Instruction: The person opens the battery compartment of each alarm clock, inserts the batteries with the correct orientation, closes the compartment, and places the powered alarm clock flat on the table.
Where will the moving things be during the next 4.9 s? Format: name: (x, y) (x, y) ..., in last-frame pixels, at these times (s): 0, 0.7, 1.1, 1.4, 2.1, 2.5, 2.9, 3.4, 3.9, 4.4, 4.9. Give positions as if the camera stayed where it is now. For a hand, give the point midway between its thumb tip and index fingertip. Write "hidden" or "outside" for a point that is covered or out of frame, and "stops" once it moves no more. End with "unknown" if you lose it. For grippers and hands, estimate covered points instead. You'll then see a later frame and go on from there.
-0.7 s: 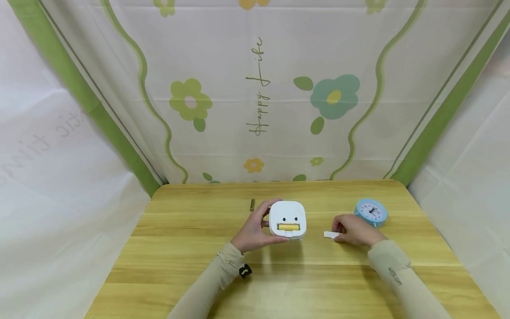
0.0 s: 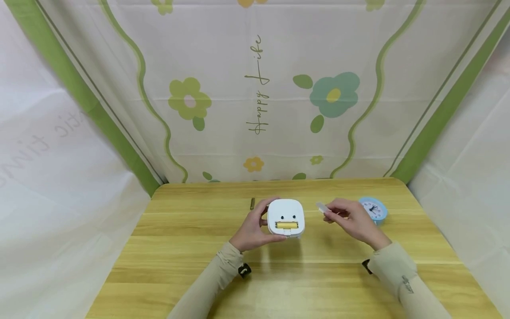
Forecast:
white battery cover of the square clock: (324, 209) (323, 204) (323, 204) (323, 206) (322, 211) (318, 215) (316, 214) (315, 215) (314, 217) (306, 221) (295, 230)
right hand: (325, 216) (323, 210) (323, 212) (324, 213) (322, 213) (323, 219) (322, 223) (321, 223) (318, 221) (312, 226) (305, 232)

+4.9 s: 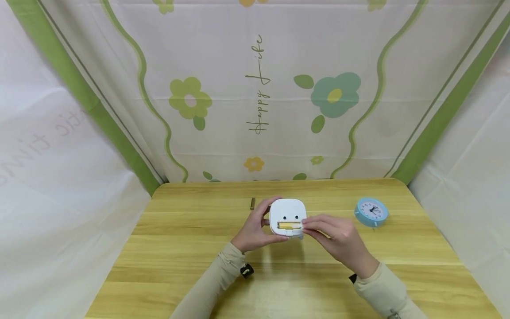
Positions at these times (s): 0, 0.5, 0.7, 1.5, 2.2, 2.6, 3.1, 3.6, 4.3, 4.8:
white battery cover of the square clock: (295, 230) (290, 230) (289, 230) (288, 228) stops
right hand: (305, 233) (296, 239) (295, 238) (292, 234) (291, 237) (288, 236) (287, 237) (287, 236) (287, 236) (286, 232)

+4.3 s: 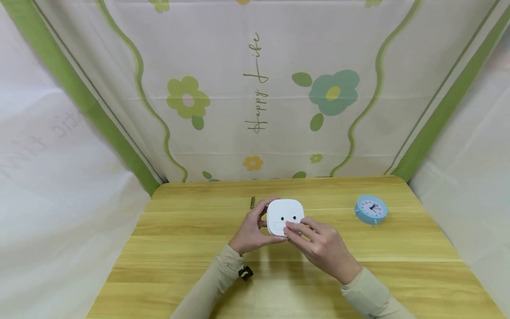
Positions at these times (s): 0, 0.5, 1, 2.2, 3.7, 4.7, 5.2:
right hand: (287, 235) (286, 231) (287, 222) (282, 225) (287, 222) stops

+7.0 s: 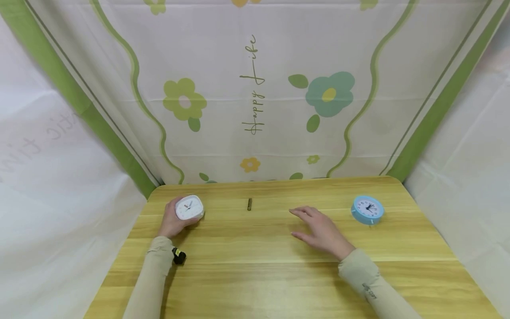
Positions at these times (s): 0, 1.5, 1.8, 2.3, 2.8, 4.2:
blue twin-bell alarm clock: (367, 210) (367, 210) (367, 210) (367, 210) (368, 209) (311, 208)
left hand: (187, 210) (184, 207) (214, 202) (288, 214) (328, 230) (298, 213)
right hand: (291, 225) (290, 226) (313, 213) (360, 202) (368, 210) (311, 210)

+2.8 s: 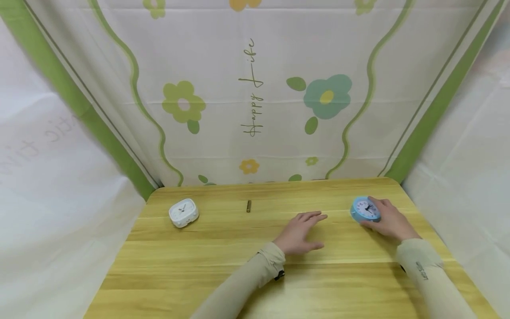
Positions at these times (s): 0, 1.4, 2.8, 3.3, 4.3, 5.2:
blue twin-bell alarm clock: (366, 210) (309, 209) (292, 215) (288, 220) stops
left hand: (327, 232) (297, 214) (283, 215) (288, 223) (289, 228) (287, 217)
right hand: (367, 211) (309, 212) (297, 218) (292, 224) stops

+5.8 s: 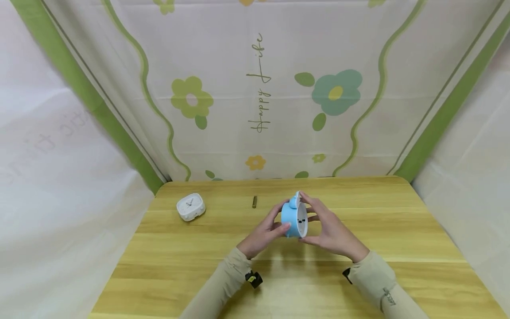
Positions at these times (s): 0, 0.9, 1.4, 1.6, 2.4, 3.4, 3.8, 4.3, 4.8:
blue twin-bell alarm clock: (294, 218) (290, 215) (286, 213) (284, 214) (285, 217) stops
right hand: (301, 219) (299, 215) (300, 214) (300, 214) (288, 231) (293, 231) (293, 231) (291, 229) (290, 234)

